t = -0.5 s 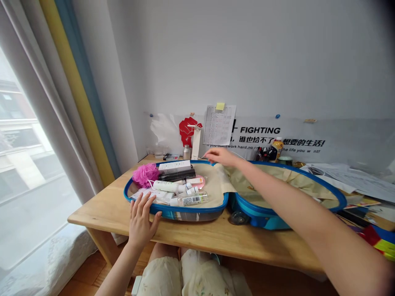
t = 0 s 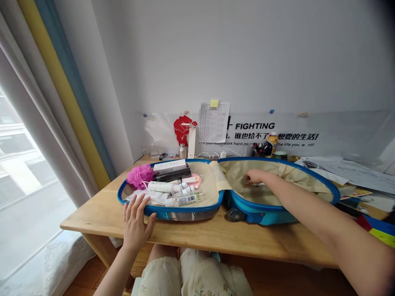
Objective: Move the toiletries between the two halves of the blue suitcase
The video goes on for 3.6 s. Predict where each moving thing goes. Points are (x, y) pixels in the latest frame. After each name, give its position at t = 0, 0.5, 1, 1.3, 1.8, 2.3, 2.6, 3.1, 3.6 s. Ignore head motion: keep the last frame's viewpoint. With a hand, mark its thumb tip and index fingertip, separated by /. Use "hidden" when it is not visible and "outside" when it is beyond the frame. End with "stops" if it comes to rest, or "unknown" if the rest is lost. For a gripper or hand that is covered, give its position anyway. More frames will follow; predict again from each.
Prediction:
small blue bottle: hidden hidden (257, 176) (257, 176) (257, 176) (238, 163) (231, 157) (221, 151) (166, 184)

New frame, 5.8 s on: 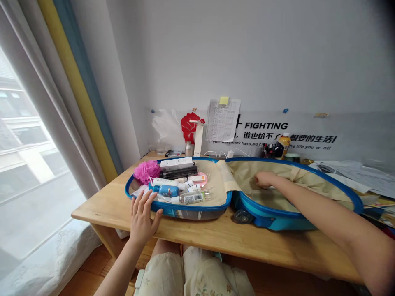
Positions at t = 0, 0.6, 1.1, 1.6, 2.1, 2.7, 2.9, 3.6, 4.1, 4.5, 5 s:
toothpaste tube: (279, 186) (279, 186) (279, 186) (270, 185) (262, 153) (193, 176) (196, 179) stops
flat white box with dark picture: (305, 194) (305, 194) (305, 194) (305, 194) (305, 194) (305, 194) (305, 194) (302, 193) (300, 192) (298, 191) (215, 160)
right hand: (247, 167)/(246, 164) (213, 179)/(211, 181) (249, 167)/(247, 167) (254, 174)/(255, 170) (259, 150)/(262, 146) (188, 179)/(185, 174) (184, 181)/(180, 174) (216, 153)/(212, 154) (291, 188)/(293, 186) (287, 187)/(289, 185) (217, 172)/(210, 151)

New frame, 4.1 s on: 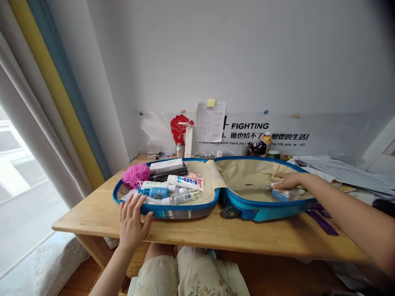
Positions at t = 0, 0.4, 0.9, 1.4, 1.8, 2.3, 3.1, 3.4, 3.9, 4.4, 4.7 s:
flat white box with dark picture: (280, 185) (278, 184) (203, 160) (163, 166) (151, 175) stops
thin small stick: hidden hidden hidden hidden hidden hidden (245, 173) (219, 165) hidden hidden hidden
right hand: (272, 182)/(275, 180) (269, 181)/(271, 179) (206, 171)/(198, 152) (167, 177)/(160, 157) (152, 186)/(149, 176) (230, 164)/(236, 164) (241, 172)/(243, 171) (223, 164)/(221, 165) (207, 168)/(203, 169) (272, 169)/(276, 169) (275, 188)/(278, 187)

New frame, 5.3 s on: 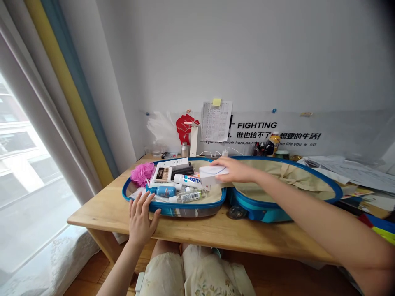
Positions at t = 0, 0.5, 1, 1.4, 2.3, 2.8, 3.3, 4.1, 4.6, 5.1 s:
blue suitcase: (231, 191) (231, 191) (231, 191) (231, 191) (231, 191) (227, 191) (216, 193) (205, 195) stops
white and blue box: (212, 174) (178, 186) (167, 189) (164, 192) (168, 192) (168, 192) (168, 192) (168, 192) (131, 187) (130, 186)
left hand: (157, 207)/(153, 193) (157, 207)/(153, 193) (157, 207)/(154, 193) (157, 207)/(153, 193) (192, 212)/(195, 200) (193, 207)/(195, 203) (160, 207)/(163, 202) (137, 208)/(140, 203) (128, 191)/(130, 177) (121, 198)/(132, 179)
right hand: (217, 177)/(211, 166) (182, 191)/(182, 183) (170, 194)/(165, 185) (164, 196)/(161, 188) (261, 204)/(257, 193) (275, 210)/(273, 198) (280, 217)/(278, 202) (282, 215)/(276, 201) stops

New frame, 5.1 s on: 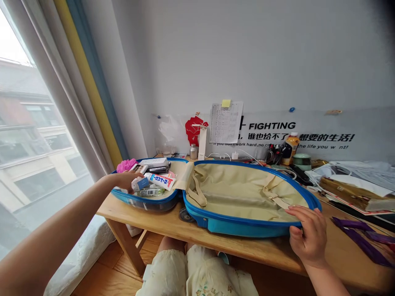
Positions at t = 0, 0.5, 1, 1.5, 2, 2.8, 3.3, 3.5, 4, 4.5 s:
white and blue box: (139, 183) (155, 167) (250, 205) (268, 211) stops
long white box: (154, 162) (154, 162) (154, 162) (154, 162) (154, 162) (159, 162) (165, 152) (167, 148) (238, 198) (234, 206)
left hand: (131, 194)/(142, 177) (154, 176)/(153, 161) (252, 217)/(251, 194) (265, 225)/(260, 205) (265, 210)/(266, 203) (155, 163)/(158, 159) unknown

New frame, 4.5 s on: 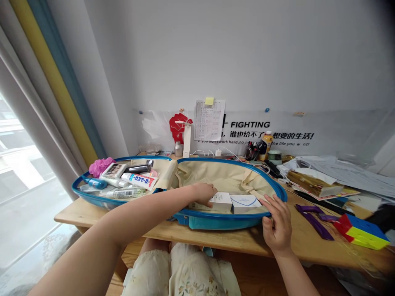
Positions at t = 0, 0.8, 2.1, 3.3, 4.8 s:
toothpaste tube: (139, 180) (139, 180) (139, 180) (140, 180) (228, 183)
long black case: (138, 169) (143, 168) (223, 201) (213, 209) (213, 209)
left hand: (210, 208)/(215, 194) (151, 171)/(151, 162) (227, 213)/(228, 188) (133, 182)/(140, 174) (222, 184)/(219, 177)

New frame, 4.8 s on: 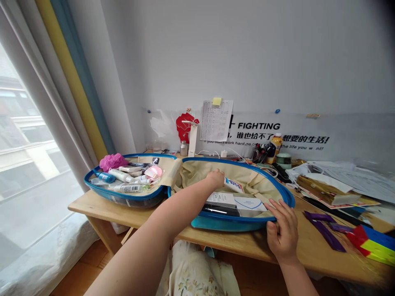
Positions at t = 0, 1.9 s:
left hand: (226, 186)/(223, 178) (136, 157)/(122, 153)

